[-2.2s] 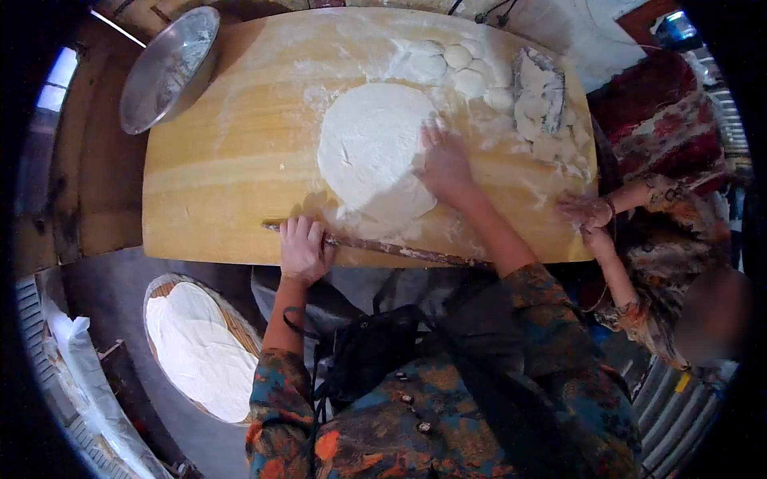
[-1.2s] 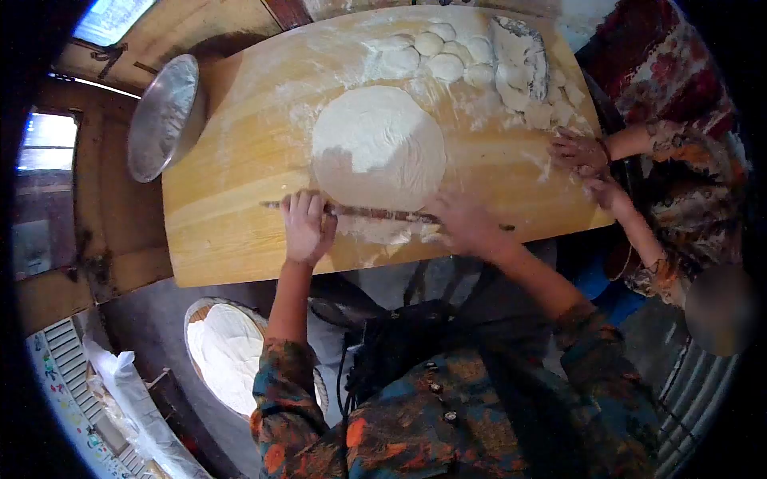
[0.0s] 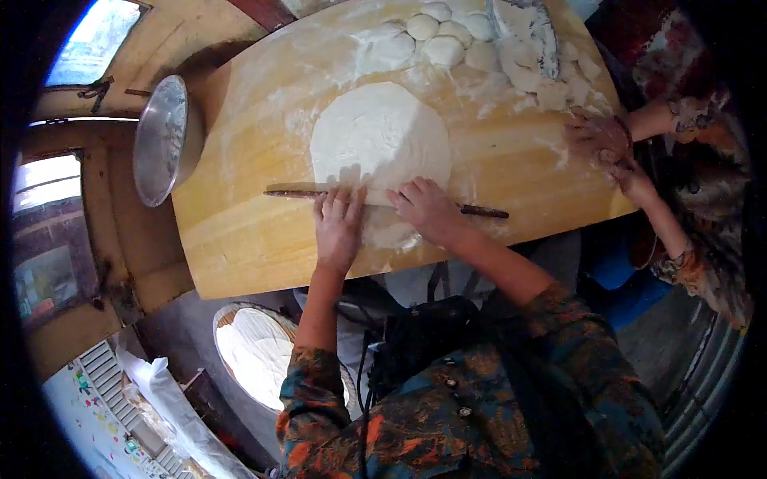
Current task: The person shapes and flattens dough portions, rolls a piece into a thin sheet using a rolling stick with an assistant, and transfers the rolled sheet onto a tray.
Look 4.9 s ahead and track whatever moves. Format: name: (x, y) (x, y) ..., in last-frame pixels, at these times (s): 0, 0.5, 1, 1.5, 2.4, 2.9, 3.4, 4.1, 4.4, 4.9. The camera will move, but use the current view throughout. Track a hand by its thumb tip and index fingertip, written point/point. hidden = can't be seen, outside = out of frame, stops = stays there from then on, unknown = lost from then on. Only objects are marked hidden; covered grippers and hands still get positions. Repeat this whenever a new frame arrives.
thin wooden rolling stick: (383, 198) (389, 163) (413, 216) (401, 172) (368, 93) (393, 207) (362, 163) (373, 136) (384, 167) (384, 183)
round flattened dough sheet: (380, 144) (388, 134) (401, 186) (394, 164) (362, 87) (376, 138) (380, 124) (389, 110) (397, 129) (386, 147)
left hand: (357, 213)/(360, 188) (350, 136)/(343, 111) (371, 235)/(375, 219) (362, 184)/(349, 155) (312, 123)/(297, 104) (314, 228)/(294, 210) (352, 167)/(348, 159) (371, 118)/(370, 89) (346, 132)/(343, 122) (341, 136)/(332, 131)
right hand: (405, 211)/(392, 193) (395, 185)/(387, 161) (443, 225)/(428, 205) (418, 171)/(416, 132) (428, 95)/(422, 69) (464, 203)/(451, 190) (414, 207)/(404, 184) (385, 175)/(384, 131) (409, 184)/(392, 162) (392, 134)/(383, 119)

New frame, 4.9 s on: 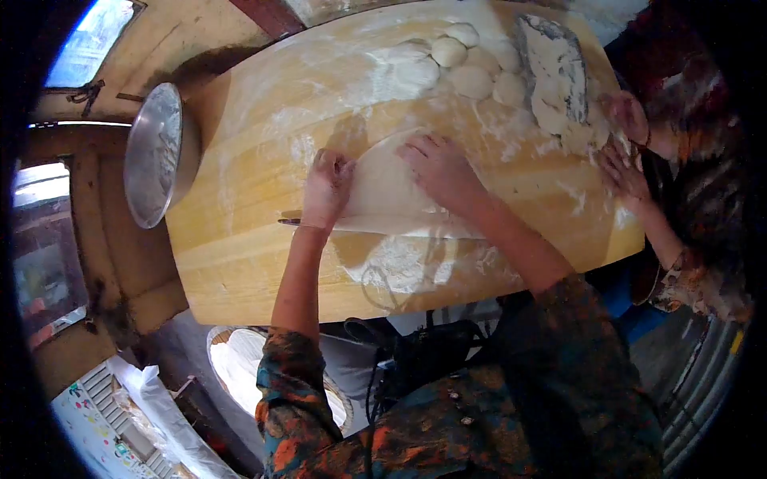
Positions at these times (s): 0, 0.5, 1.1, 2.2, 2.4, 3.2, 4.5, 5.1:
thin wooden rolling stick: (401, 228) (401, 228) (401, 228) (401, 228) (401, 228) (410, 234) (409, 277) (416, 245)
round flattened dough sheet: (405, 189) (404, 197) (394, 189) (393, 218) (393, 218) (403, 205) (410, 219) (403, 199)
left hand: (354, 171)/(345, 165) (358, 180)/(347, 169) (312, 182)/(307, 170) (316, 311)/(305, 295) (317, 311)/(306, 294) (355, 256)/(361, 235) (393, 290)/(404, 271) (406, 233)/(402, 196)
right hand: (412, 176)/(404, 159) (371, 144)/(371, 141) (415, 139)/(399, 120) (404, 279)/(408, 274) (429, 312)/(432, 302) (453, 244)/(450, 229) (420, 278)/(415, 253) (450, 212)/(450, 172)

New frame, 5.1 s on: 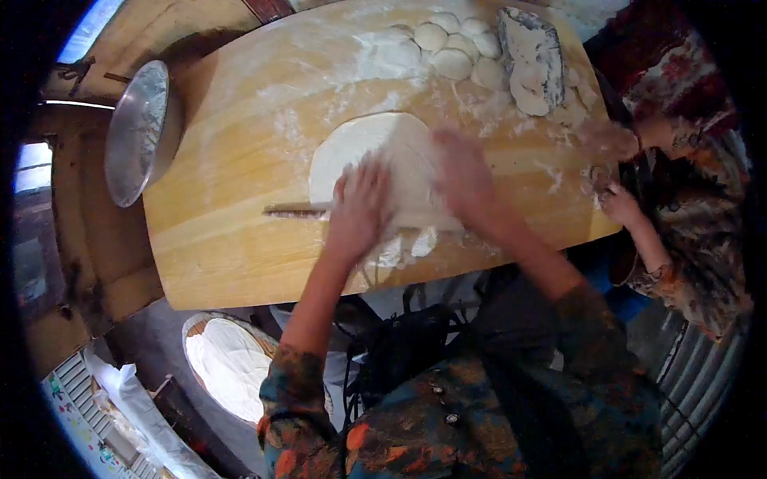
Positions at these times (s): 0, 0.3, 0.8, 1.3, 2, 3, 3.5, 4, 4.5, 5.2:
thin wooden rolling stick: (395, 217) (396, 189) (387, 203) (385, 190) (364, 142) (358, 223) (361, 234) (378, 168) (395, 261) (382, 211)
round flattened dough sheet: (383, 168) (390, 158) (381, 182) (376, 173) (356, 126) (372, 165) (379, 163) (379, 139) (394, 236) (381, 197)
left hand: (386, 204)/(382, 167) (364, 197)/(367, 177) (359, 237)/(354, 203) (350, 208)/(328, 169) (280, 187)/(269, 166) (337, 225)/(325, 229) (354, 242)/(355, 216) (346, 163)/(346, 147) (359, 280)/(365, 263) (360, 231)/(333, 191)
right hand: (429, 182)/(430, 143) (432, 209)/(422, 187) (412, 223)/(409, 181) (416, 191)/(407, 152) (441, 142)/(444, 114) (420, 261)/(407, 242) (417, 263)/(403, 247) (419, 193)/(410, 170) (441, 270)/(431, 251) (420, 215)/(414, 177)

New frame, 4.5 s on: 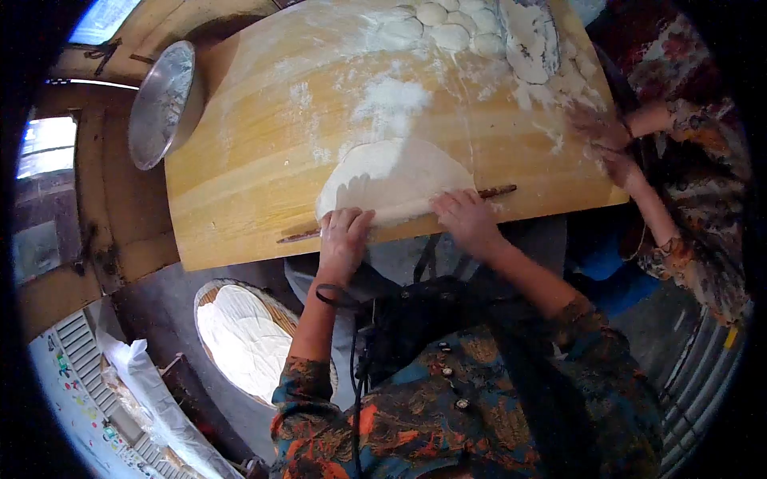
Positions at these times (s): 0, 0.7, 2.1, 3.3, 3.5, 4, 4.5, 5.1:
thin wooden rolling stick: (398, 212) (386, 164) (373, 211) (357, 135) (364, 124) (386, 188) (361, 114) (338, 62)
round flattened dough sheet: (395, 183) (385, 149) (365, 131) (373, 105) (377, 101) (386, 153) (365, 112) (340, 64)
left hand: (363, 229)/(368, 210) (366, 184)/(341, 145) (300, 231)/(276, 216) (379, 127)/(373, 97) (365, 111)/(358, 82) (355, 198)/(361, 177) (334, 127)/(314, 100) (276, 94)/(264, 80)
right hand: (442, 221)/(432, 201) (422, 168)/(417, 134) (465, 212)/(456, 195) (396, 182)/(394, 145) (387, 156)/(386, 124) (426, 194)/(416, 163) (397, 109)/(399, 72) (406, 55)/(406, 31)

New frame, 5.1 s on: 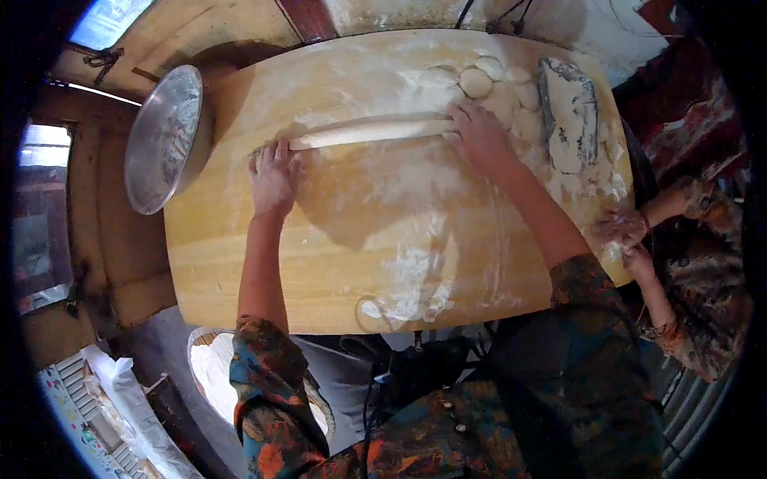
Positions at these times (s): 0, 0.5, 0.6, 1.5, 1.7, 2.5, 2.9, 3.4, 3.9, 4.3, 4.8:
thin wooden rolling stick: (372, 132) (392, 247) (394, 276) (371, 298) (375, 291) (395, 251) (423, 293) (422, 312) (416, 214) (395, 173) (391, 175)
round flattened dough sheet: (372, 131) (395, 200) (398, 215) (396, 225) (400, 227) (411, 206) (420, 249) (422, 275) (416, 212) (395, 173) (388, 167)
left hand: (296, 157)/(283, 137) (305, 275)/(292, 251) (308, 299)/(297, 278) (350, 288)/(338, 289) (356, 277)/(357, 274) (389, 218)/(380, 191) (371, 298)/(377, 288) (377, 323)/(383, 307) (371, 223)/(354, 188) (321, 165)/(302, 139) (307, 209)/(293, 188)
right hand: (448, 134)/(451, 105) (477, 251)/(481, 224) (480, 280)/(483, 256) (448, 335)/(442, 315) (446, 332)/(440, 316) (417, 283)/(414, 255) (461, 302)/(451, 286) (453, 315)/(458, 285) (446, 209)/(456, 170) (456, 156)/(455, 118) (486, 176)/(481, 152)

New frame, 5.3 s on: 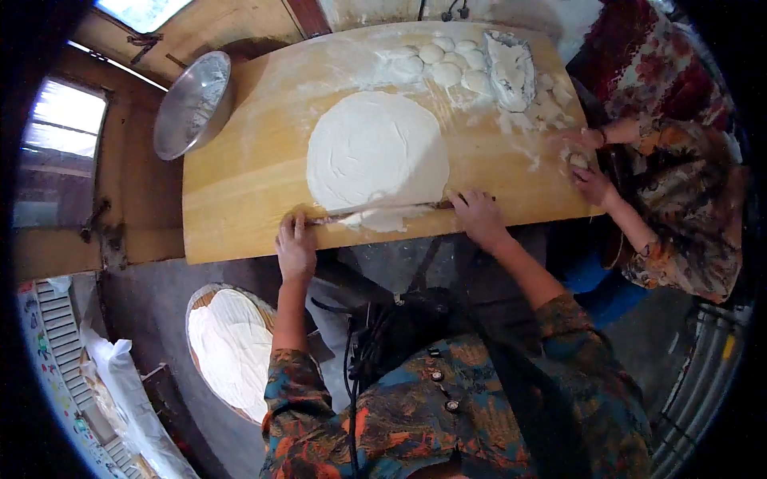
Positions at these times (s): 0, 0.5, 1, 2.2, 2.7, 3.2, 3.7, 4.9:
thin wooden rolling stick: (386, 210) (372, 196) (361, 231) (381, 177) (357, 194) (373, 200) (372, 184) (363, 204)
round flattened dough sheet: (378, 152) (378, 163) (381, 164) (395, 138) (356, 154) (358, 177) (366, 167) (349, 143)
left hand: (311, 233)/(300, 212) (333, 217)/(319, 221) (327, 224)/(317, 223) (381, 168)/(379, 145) (326, 189)/(332, 177) (339, 223)/(342, 202) (335, 200)/(317, 169) (295, 231)/(282, 211)
right hand: (459, 213)/(453, 193) (426, 243)/(420, 224) (429, 269)/(415, 248) (414, 214)/(416, 188) (384, 211)/(377, 196) (401, 213)/(401, 180) (413, 199)/(407, 167) (446, 199)/(439, 182)

